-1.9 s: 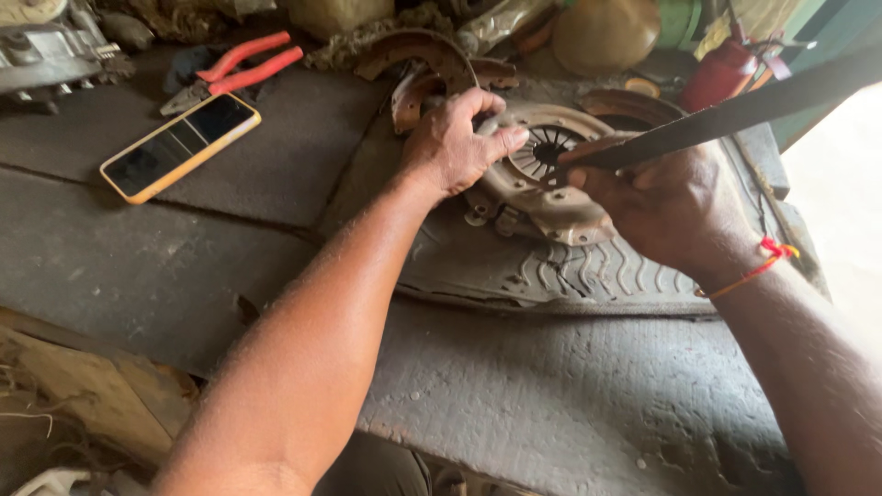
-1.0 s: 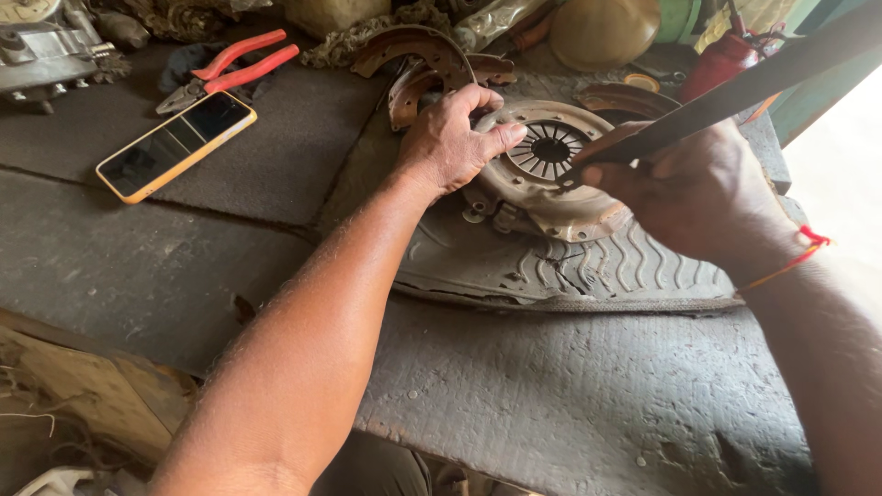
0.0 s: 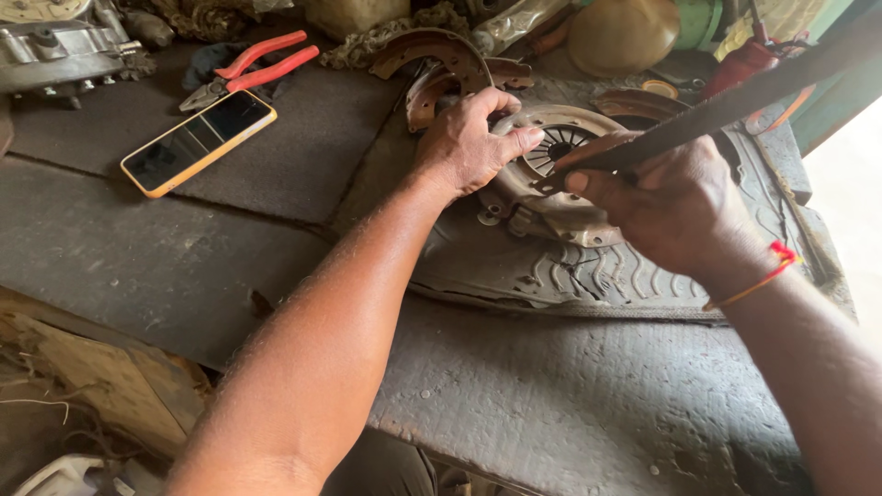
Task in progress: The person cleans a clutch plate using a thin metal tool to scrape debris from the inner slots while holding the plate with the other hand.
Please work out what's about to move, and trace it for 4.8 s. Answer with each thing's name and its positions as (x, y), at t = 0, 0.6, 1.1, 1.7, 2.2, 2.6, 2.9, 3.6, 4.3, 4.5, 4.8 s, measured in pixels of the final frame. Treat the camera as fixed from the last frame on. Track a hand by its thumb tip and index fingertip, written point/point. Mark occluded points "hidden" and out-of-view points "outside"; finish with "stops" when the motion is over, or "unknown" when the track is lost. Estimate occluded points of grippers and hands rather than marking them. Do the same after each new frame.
long flat dark metal blade: (717, 113) (706, 116) (709, 84) (697, 78) (697, 84) (695, 88) (693, 85) (696, 81) (694, 75) (711, 80) (707, 85)
left hand: (540, 137)/(512, 106) (531, 131)/(509, 109) (525, 126)/(514, 104) (521, 124)/(511, 103) (521, 124)/(511, 105) (519, 125)/(510, 104) stops
right hand: (572, 182)/(573, 162) (555, 181)/(553, 162) (549, 174)/(547, 149) (551, 169)/(550, 153) (552, 170)/(549, 154) (551, 170)/(550, 153) (547, 171)/(546, 156) (544, 167)/(542, 149) (566, 166)/(559, 152) (567, 162)/(564, 134) (564, 158)/(562, 149)

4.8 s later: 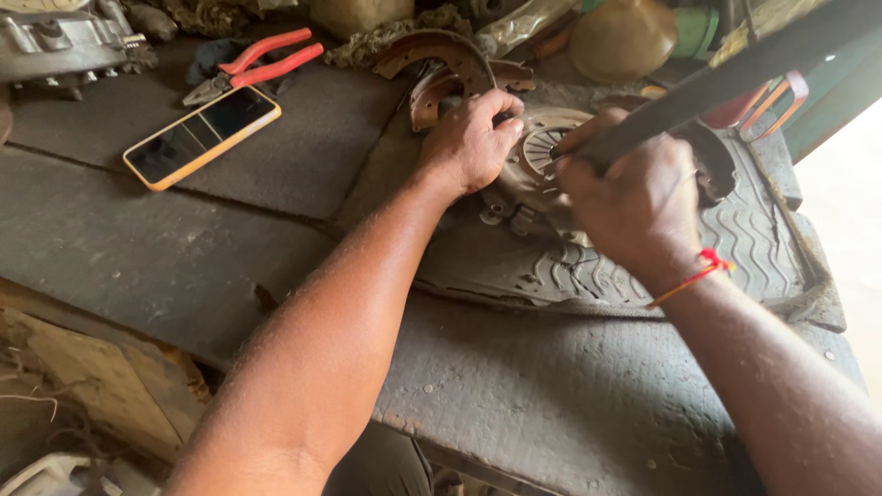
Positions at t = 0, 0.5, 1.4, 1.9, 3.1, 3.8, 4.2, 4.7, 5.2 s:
long flat dark metal blade: (717, 84) (710, 101) (712, 88) (781, 127) (735, 206) (764, 137) (751, 126) (761, 123) (741, 138)
right hand: (574, 154)/(572, 145) (558, 168)/(552, 146) (568, 164)/(567, 148) (657, 134)/(656, 118) (574, 184)/(567, 170) (605, 183)/(600, 159) (597, 179)/(592, 159) (592, 180)/(587, 161) (581, 178)/(577, 161)

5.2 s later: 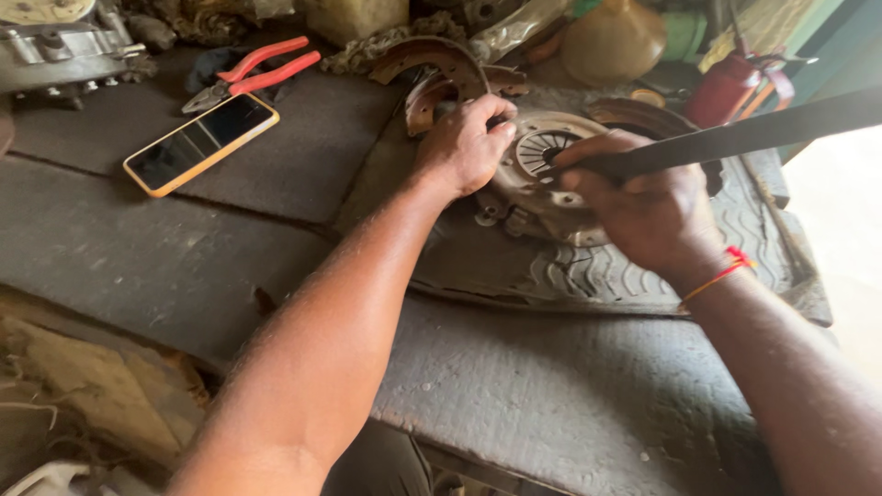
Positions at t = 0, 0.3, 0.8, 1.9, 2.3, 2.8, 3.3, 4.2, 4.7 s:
long flat dark metal blade: (724, 142) (724, 142) (714, 141) (714, 141) (717, 138) (747, 125) (757, 124) (746, 118) (751, 135)
right hand: (571, 182)/(567, 165) (569, 184)/(563, 165) (561, 187)/(555, 168) (540, 175)/(535, 155) (566, 188)/(559, 167) (615, 180)/(607, 166) (616, 182)/(608, 164) (596, 178)/(589, 166) (601, 185)/(594, 167)

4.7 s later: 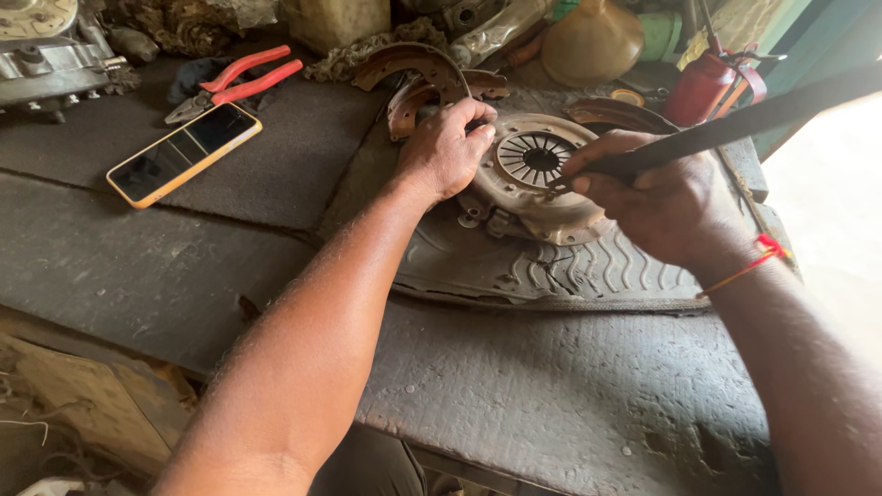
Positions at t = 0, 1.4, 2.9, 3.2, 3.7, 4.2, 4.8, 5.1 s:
long flat dark metal blade: (721, 131) (730, 111) (767, 97) (754, 103) (744, 104) (730, 92) (698, 92) (683, 84)
right hand: (578, 184)/(570, 166) (568, 186)/(562, 167) (650, 153)/(642, 147) (622, 155)/(615, 141) (605, 180)/(596, 161) (593, 181)/(580, 169) stops

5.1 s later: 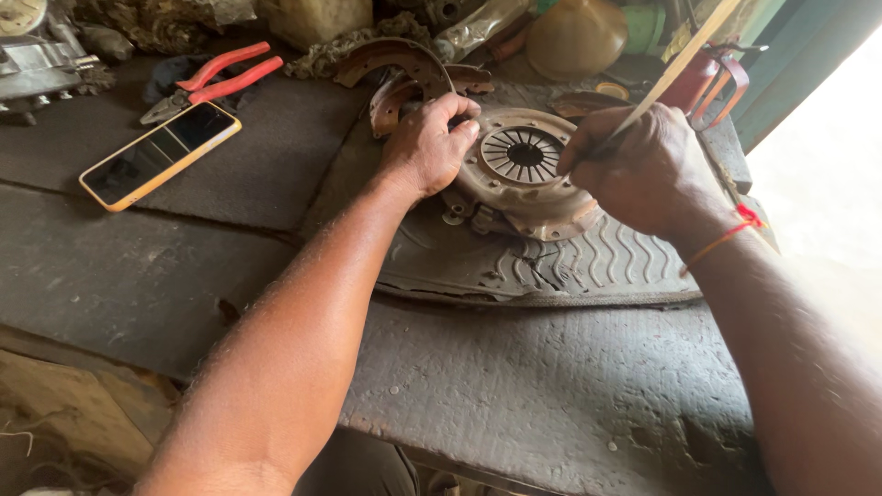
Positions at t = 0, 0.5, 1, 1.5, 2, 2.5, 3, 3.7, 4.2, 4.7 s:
long flat dark metal blade: (664, 83) (693, 99) (708, 96) (685, 101) (736, 96) (732, 94) (644, 87) (664, 84) (657, 84) (732, 101)
right hand: (579, 174)/(567, 169) (579, 181)/(567, 172) (602, 181)/(593, 171) (596, 184)/(586, 176) (608, 170)/(597, 158) (607, 132)/(599, 120) (550, 148)/(581, 164) (563, 137)/(590, 159) (558, 138)/(585, 148) (626, 109)/(620, 133)

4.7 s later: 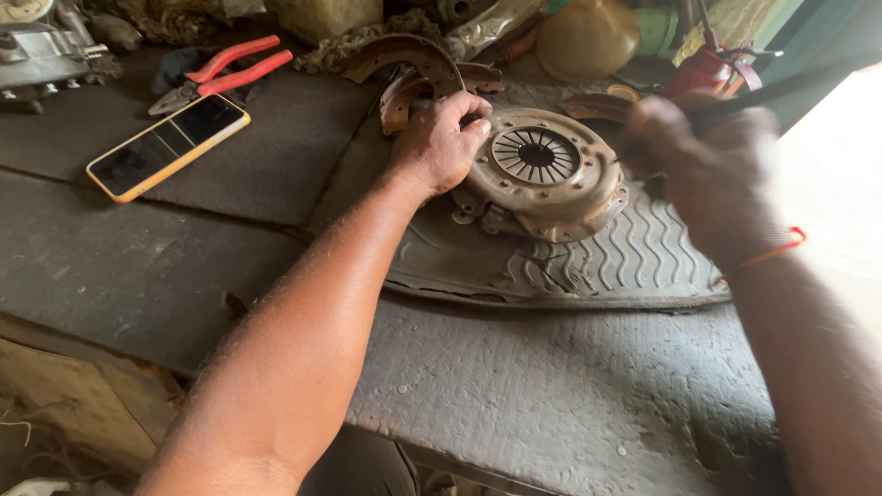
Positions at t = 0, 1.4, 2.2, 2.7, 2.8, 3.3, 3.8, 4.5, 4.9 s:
long flat dark metal blade: (751, 99) (758, 131) (755, 113) (765, 125) (757, 148) (754, 142) (771, 153) (755, 135) (744, 161)
right hand: (642, 106)/(635, 131) (631, 142)/(612, 138) (627, 146)/(611, 142) (618, 144)/(606, 140) (615, 155)/(604, 149) (606, 153)/(597, 140) (621, 147)/(612, 138) (610, 152)/(599, 137) (597, 155)/(586, 135)

